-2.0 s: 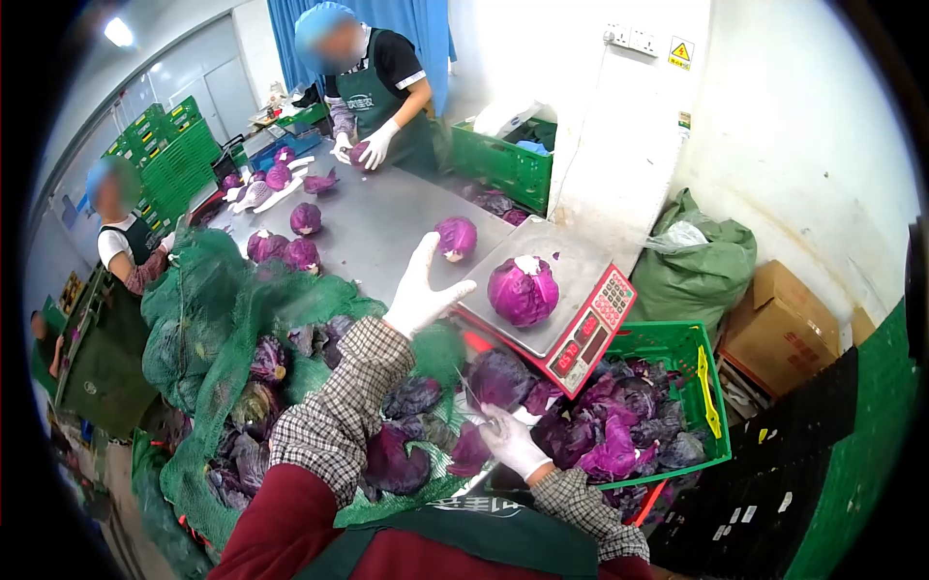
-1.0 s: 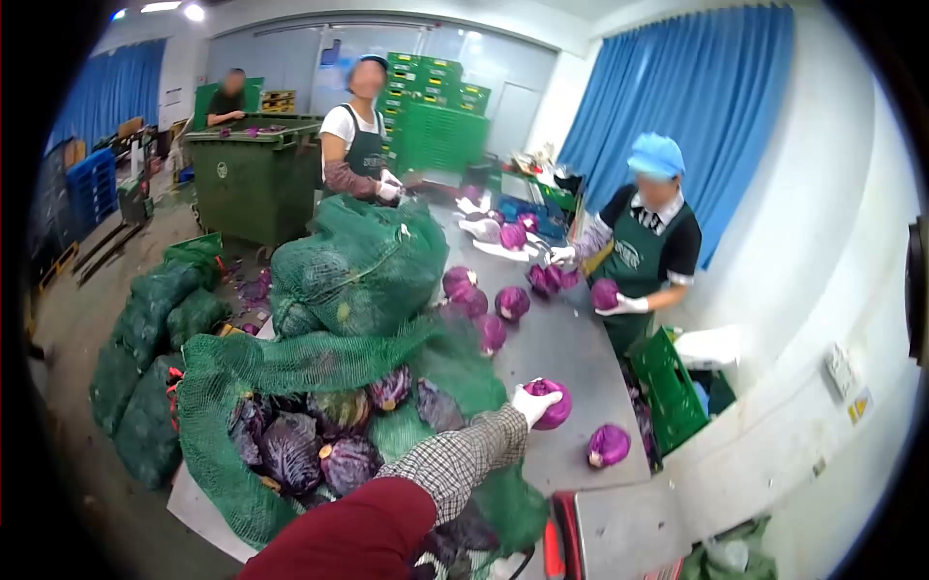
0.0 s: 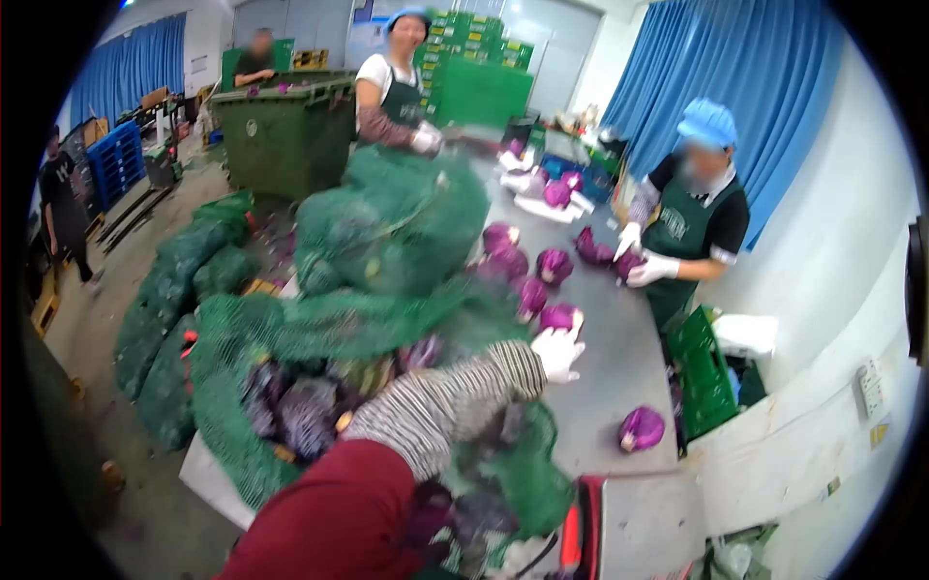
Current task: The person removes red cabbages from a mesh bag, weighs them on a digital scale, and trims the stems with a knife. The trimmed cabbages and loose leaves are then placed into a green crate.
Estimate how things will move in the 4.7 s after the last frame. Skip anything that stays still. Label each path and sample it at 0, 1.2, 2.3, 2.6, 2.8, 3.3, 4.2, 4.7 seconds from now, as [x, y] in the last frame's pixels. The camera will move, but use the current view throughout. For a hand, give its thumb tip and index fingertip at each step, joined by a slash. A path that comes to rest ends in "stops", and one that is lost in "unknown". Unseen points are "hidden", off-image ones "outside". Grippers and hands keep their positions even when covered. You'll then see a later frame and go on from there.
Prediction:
large red cabbage: [309, 416] [309, 416] [329, 452] [319, 461] [324, 476] outside outside outside
knife: hidden [530, 561] [528, 575] outside outside outside outside outside
left hand: [572, 377]/[576, 345] [332, 445]/[310, 384] [322, 474]/[321, 419] [319, 438]/[322, 430] [333, 457]/[331, 443] outside/[466, 571] outside/[502, 552] outside/[497, 556]
right hand: [501, 575]/[499, 568] [503, 571]/[503, 567] outside outside outside outside outside outside

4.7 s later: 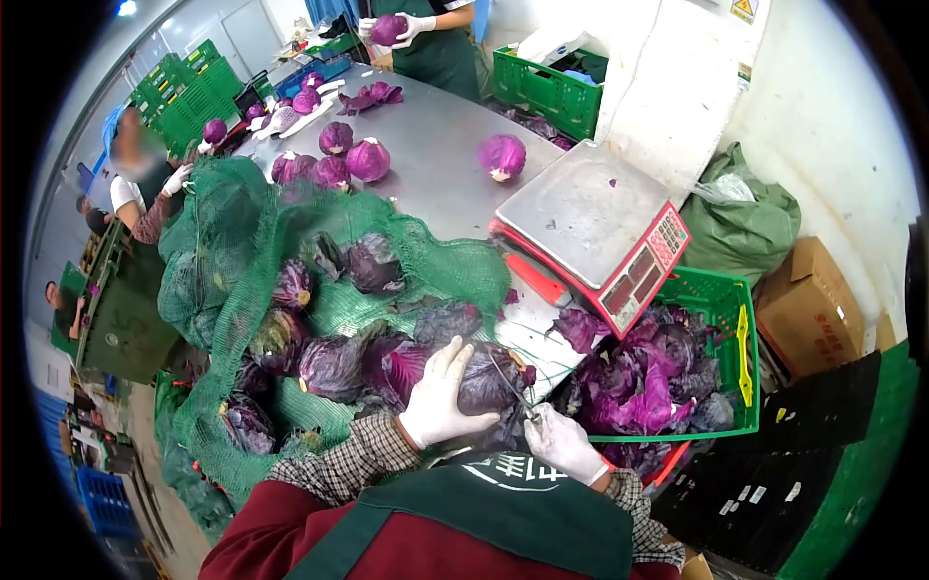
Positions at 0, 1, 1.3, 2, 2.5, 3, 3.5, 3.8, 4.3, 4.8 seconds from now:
large red cabbage: [485, 381] [494, 382] [478, 393] [464, 402] [462, 405] [497, 380] [500, 363] [501, 369] [497, 362] [493, 378]
knife: [514, 389] [519, 356] [520, 349] [622, 344] [647, 362] [554, 367] [547, 345] [535, 341] [532, 347] [690, 345]
bunch of dark outer cabbage leaves: hidden hidden hidden [623, 351] [701, 364] hidden hidden hidden hidden hidden
left hand: [493, 420]/[465, 346] [511, 402]/[477, 342] [495, 422]/[466, 360] [504, 361]/[472, 289] [473, 427]/[452, 350] [487, 420]/[496, 331] [500, 400]/[493, 317] [517, 402]/[486, 321] [520, 398]/[487, 319] [492, 422]/[492, 335]
right hand: [530, 428]/[533, 420] [530, 387]/[534, 375] [525, 377]/[524, 357] [595, 374]/[598, 376] [639, 401]/[635, 391] [538, 407]/[536, 387] [544, 387]/[543, 369] [540, 387]/[545, 352] [533, 365]/[538, 341] [667, 379]/[683, 357]

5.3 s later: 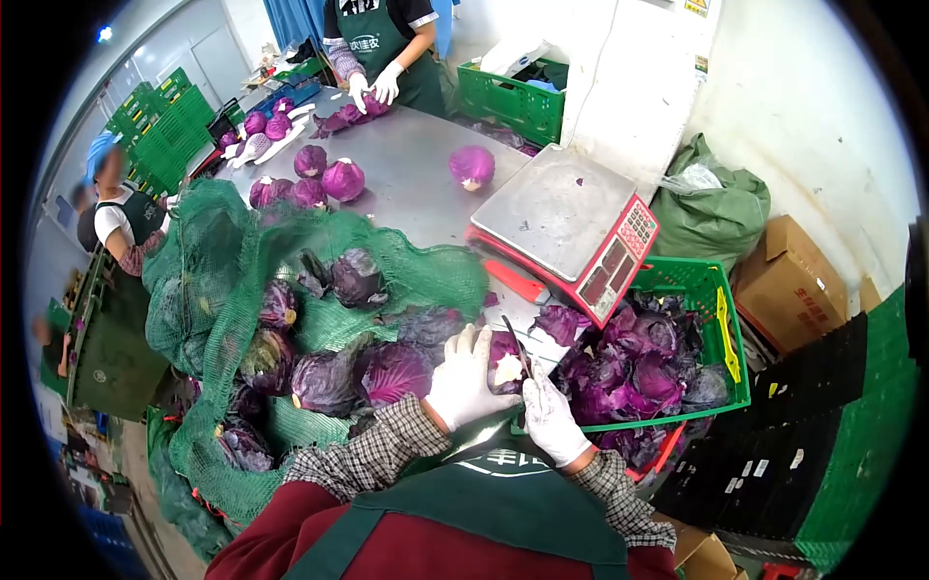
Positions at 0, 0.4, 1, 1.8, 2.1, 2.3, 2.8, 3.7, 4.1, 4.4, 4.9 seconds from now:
large red cabbage: [493, 365] [494, 362] [451, 395] [443, 379] [462, 375] [453, 381] [462, 395] [460, 407] [457, 411] [461, 409] [438, 417]
knife: [520, 351] [515, 331] [529, 335] [694, 347] [525, 337] [495, 343] [519, 331] [504, 330] [497, 330] [497, 359] [500, 334]
purple cabbage leaf: hidden hidden [504, 375] [635, 352] [642, 393] [642, 393] hidden hidden hidden hidden hidden
left hand: [516, 399]/[483, 327] [521, 392]/[485, 327] [460, 417]/[422, 354] [421, 378]/[432, 343] [472, 404]/[438, 344] [468, 414]/[432, 350] [482, 423]/[461, 367] [472, 449]/[474, 398] [466, 451]/[468, 397] [466, 449]/[467, 394] [431, 451]/[445, 386]
right hand: [524, 394]/[531, 364] [532, 377]/[536, 354] [525, 380]/[522, 373] [676, 372]/[672, 372] [516, 380]/[529, 348] [484, 386]/[491, 356] [518, 364]/[521, 358] [486, 395]/[493, 378] [498, 363]/[508, 357] [480, 369]/[490, 355] [485, 365]/[498, 354]

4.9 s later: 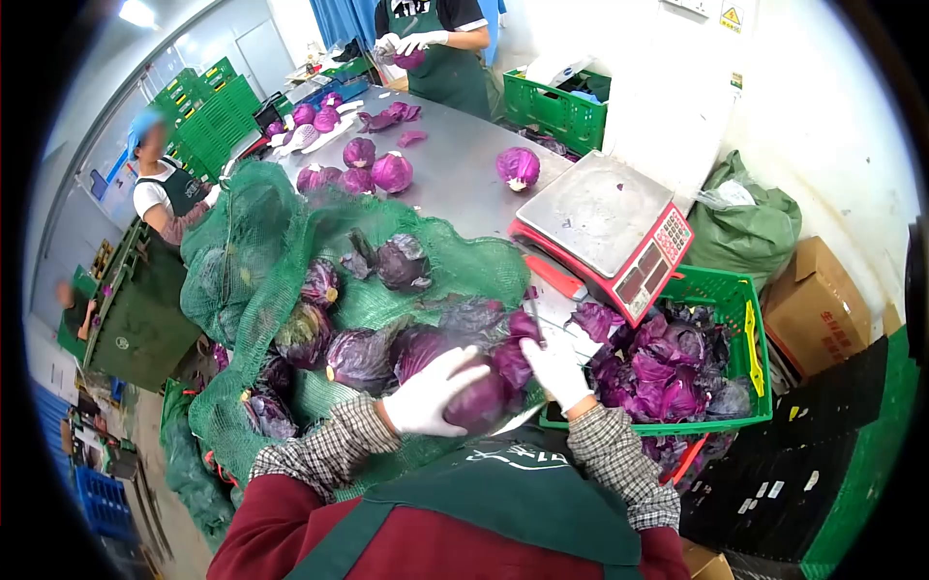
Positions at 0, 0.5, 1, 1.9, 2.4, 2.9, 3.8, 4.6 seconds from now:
large red cabbage: [473, 394] [504, 366] [511, 357] [475, 370] [466, 376] [449, 349] [450, 346] [435, 345]
knife: [539, 322] [715, 341] [544, 340] [611, 339] [509, 337] [496, 322] [466, 300] [537, 331]
left hand: [461, 430]/[483, 365] [507, 391]/[487, 327] [536, 392]/[506, 324] [471, 403]/[449, 340] [488, 420]/[471, 344] [454, 383]/[434, 311] [459, 384]/[445, 315] [436, 351]/[423, 311]
right hand: [522, 350]/[534, 342] [678, 368]/[695, 359] [538, 376]/[551, 355] [596, 368]/[604, 352] [499, 367]/[503, 358] [489, 349]/[495, 331] [482, 331]/[480, 320] [546, 371]/[545, 347]

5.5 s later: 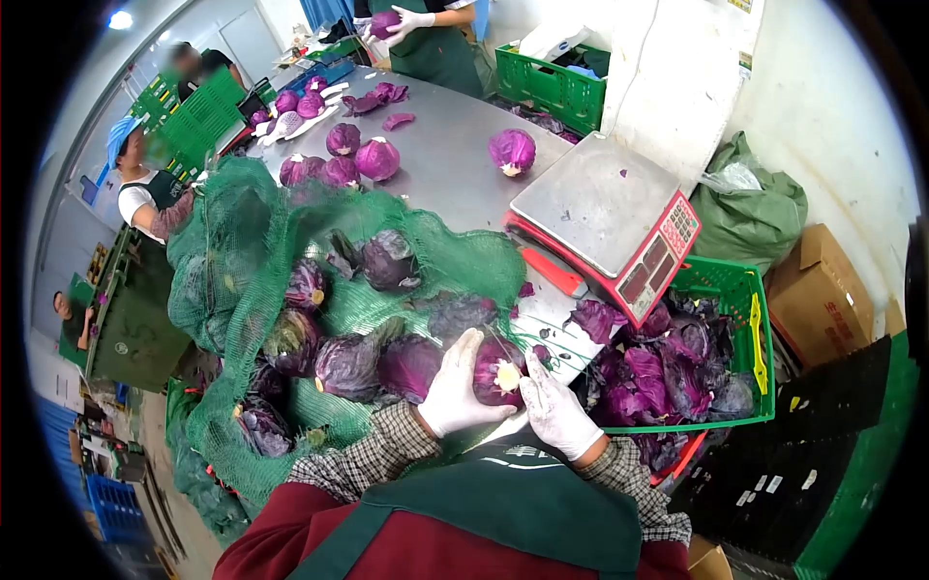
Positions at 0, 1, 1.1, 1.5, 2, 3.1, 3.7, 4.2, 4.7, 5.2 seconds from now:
large red cabbage: [492, 374] [439, 395] [435, 393] [472, 384] [466, 397] [502, 386] [469, 389] [454, 399] [449, 408] [462, 403]
knife: [525, 352] [564, 341] [647, 324] [521, 380] hidden [530, 356] [505, 353] [490, 352] [475, 359] [491, 356]
purple cabbage leaf: hidden [532, 360] [615, 343] hidden hidden hidden hidden hidden hidden hidden
left hand: [507, 410]/[475, 331] [428, 383]/[430, 368] [421, 379]/[425, 368] [476, 400]/[451, 350] [470, 423]/[449, 360] [511, 417]/[490, 346] [467, 423]/[449, 343] [461, 427]/[447, 360] [457, 445]/[445, 360] [473, 440]/[463, 361]
right hand: [521, 389]/[529, 354] [570, 372]/[564, 378] [629, 364]/[627, 362] [506, 405]/[522, 373] [592, 346]/[595, 341] [546, 378]/[543, 366] [505, 386]/[507, 358] [509, 379]/[499, 358] [488, 389]/[477, 377] [488, 391]/[489, 383]

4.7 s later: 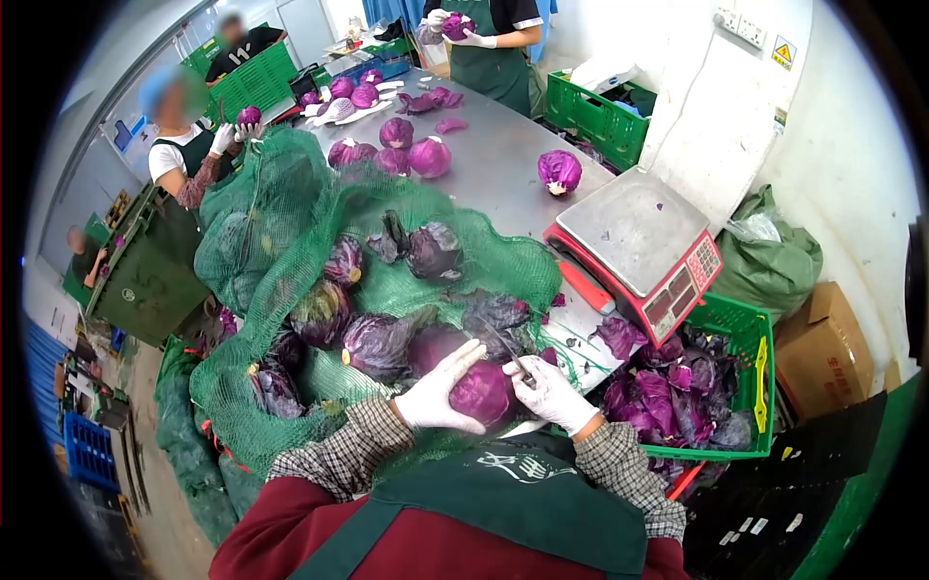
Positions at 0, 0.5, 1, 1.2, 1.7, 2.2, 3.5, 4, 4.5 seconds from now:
large red cabbage: [479, 394] [491, 392] [488, 391] [492, 391] [476, 374] [495, 356] [511, 350] [522, 316] [634, 210]
knife: [509, 352] [526, 350] [547, 354] [528, 357] [542, 359] [590, 363] [566, 369] [705, 372] [628, 415]
left hand: [481, 432]/[482, 348] [497, 429]/[498, 351] [493, 427]/[498, 353] [494, 427]/[501, 354] [477, 368]/[468, 332] [497, 370]/[482, 307] [490, 347]/[493, 299] [495, 283]/[545, 289] [654, 190]/[613, 178]
right hand: [517, 382]/[508, 370] [519, 382]/[520, 376] [533, 390]/[533, 380] [520, 383]/[518, 370] [531, 397]/[531, 395] [573, 393]/[581, 360] [550, 383]/[565, 358] [673, 392]/[690, 374] [602, 447]/[596, 442]

